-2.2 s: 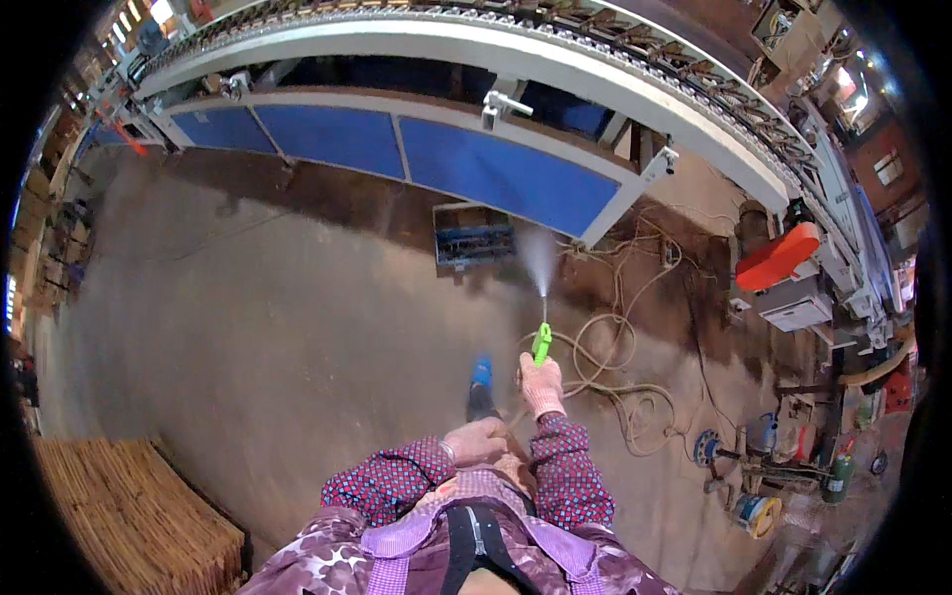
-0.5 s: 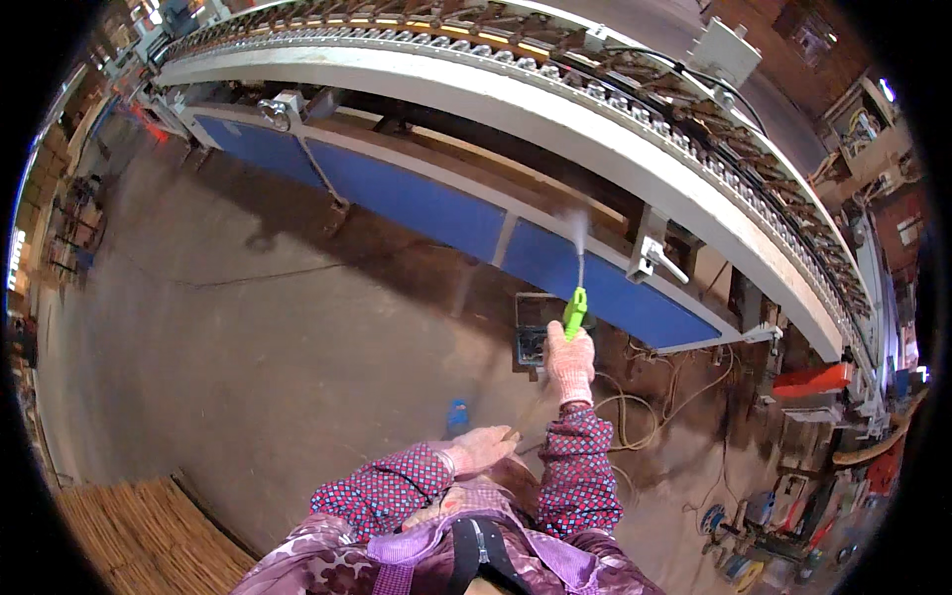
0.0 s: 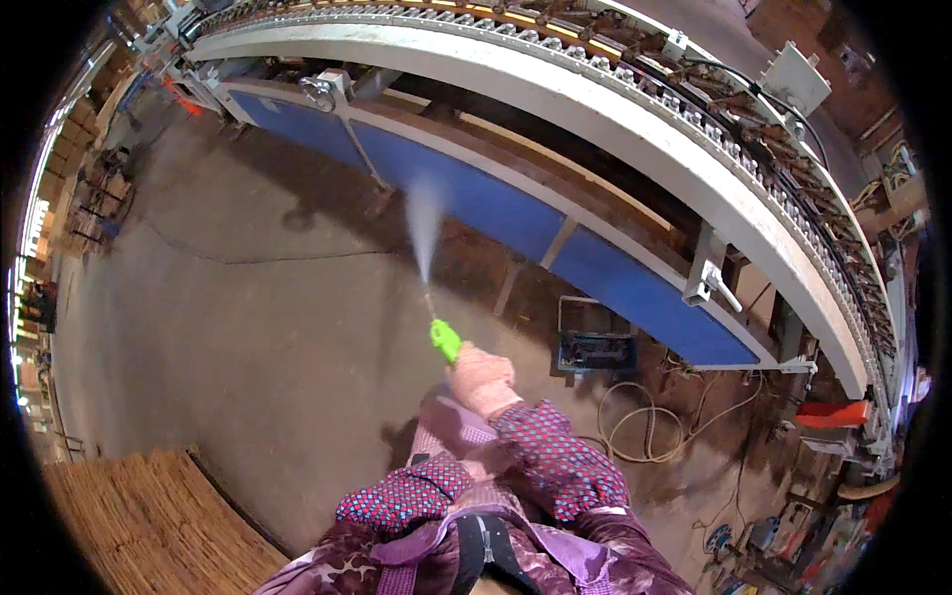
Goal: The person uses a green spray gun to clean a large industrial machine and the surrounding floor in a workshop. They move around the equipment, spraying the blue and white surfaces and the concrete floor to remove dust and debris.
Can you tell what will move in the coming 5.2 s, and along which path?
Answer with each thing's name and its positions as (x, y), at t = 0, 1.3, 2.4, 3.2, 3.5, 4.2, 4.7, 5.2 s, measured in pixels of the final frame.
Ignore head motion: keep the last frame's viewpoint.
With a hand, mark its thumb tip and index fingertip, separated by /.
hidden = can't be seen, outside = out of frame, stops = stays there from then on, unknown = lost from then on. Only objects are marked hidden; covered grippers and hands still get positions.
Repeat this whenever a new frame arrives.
green spray gun: (445, 339) (506, 286) (495, 257) (445, 236) (468, 177) (634, 216) (577, 188) (604, 197)
long beige hose: (643, 425) (583, 362) (567, 348) (595, 319) (616, 328) (561, 297) (544, 309) (537, 328)
left hand: (507, 474)/(515, 462) (503, 356)/(503, 365) (498, 319)/(500, 324) (487, 342)/(487, 348) (489, 345)/(488, 342) (568, 278)/(574, 284) (540, 295)/(541, 301) (552, 295)/(558, 295)
right hand: (456, 366)/(469, 358) (497, 291)/(513, 299) (485, 263)/(502, 259) (444, 242)/(461, 249) (461, 187)/(482, 195) (620, 212)/(634, 239) (565, 188)/(577, 214) (596, 199)/(598, 225)

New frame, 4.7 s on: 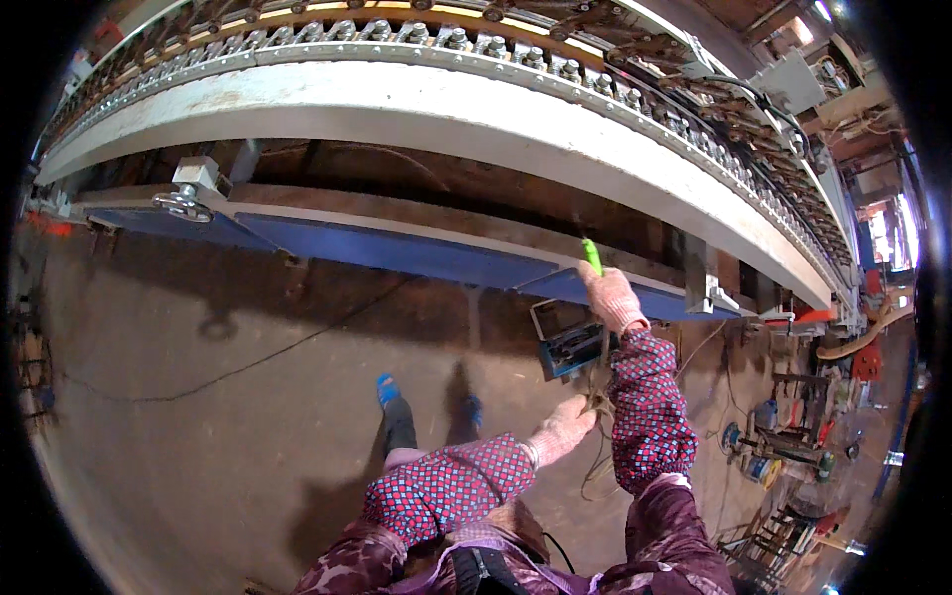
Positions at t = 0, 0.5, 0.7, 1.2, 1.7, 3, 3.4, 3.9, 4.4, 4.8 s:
green spray gun: (591, 254) (627, 260) (607, 280) (343, 255) (187, 295) (125, 230) (195, 284) (371, 293) (567, 347) (639, 463)
long beige hose: (601, 424) (604, 450) (594, 478) (479, 407) (360, 441) (201, 385) (345, 468) (486, 450) (562, 440) (539, 440)
left hand: (592, 412)/(589, 410) (611, 413)/(606, 398) (615, 436)/(610, 425) (476, 399)/(483, 396) (337, 412)/(341, 396) (179, 326)/(194, 334) (254, 443)/(268, 433) (352, 438)/(354, 417) (456, 449)/(462, 442) (484, 428)/(487, 414)
right hand: (582, 264)/(593, 285) (620, 268)/(623, 294) (597, 289)/(603, 314) (335, 283)/(375, 271) (189, 323)/(214, 306) (123, 251)/(136, 237) (184, 308)/(211, 310) (348, 309)/(382, 317) (546, 354)/(543, 360) (635, 469)/(620, 458)

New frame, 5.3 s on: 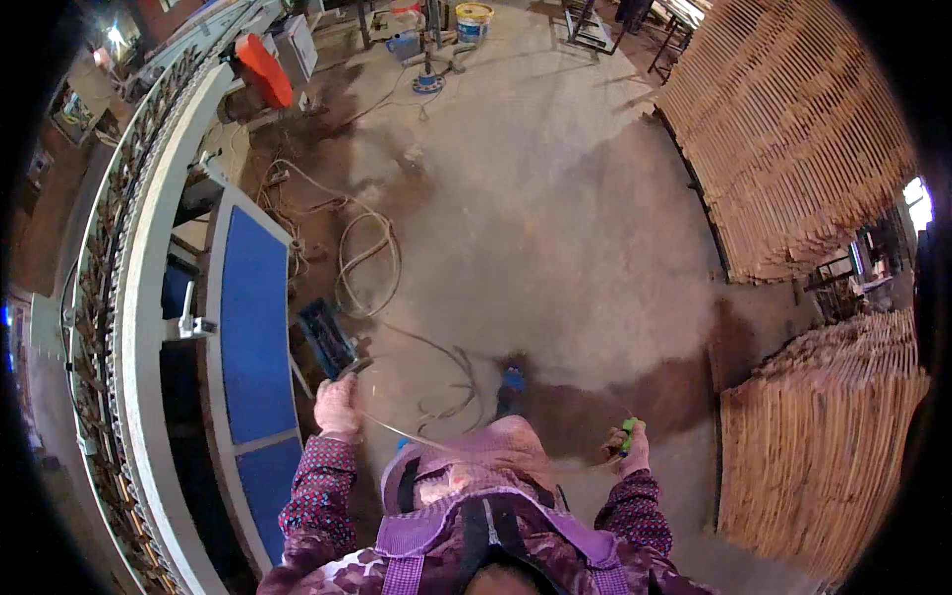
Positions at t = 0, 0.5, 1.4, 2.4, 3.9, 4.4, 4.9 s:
green spray gun: (626, 436) (610, 250) (625, 127) (477, 38) (241, 115) hidden hidden
long beige hose: (424, 379) (444, 336) (501, 155) (458, 78) (300, 132) (274, 135) (279, 142)
left hand: (355, 398)/(356, 383) (362, 286)/(349, 278) (471, 116)/(459, 114) (438, 64)/(431, 72) (296, 141)/(290, 151) (296, 108)/(293, 120) (299, 118)/(298, 127)
right hand: (640, 419)/(622, 425) (617, 239)/(597, 252) (626, 119)/(617, 127) (475, 33)/(475, 46) (242, 124)/(244, 123) (229, 143)/(233, 145) (255, 121)/(260, 124)

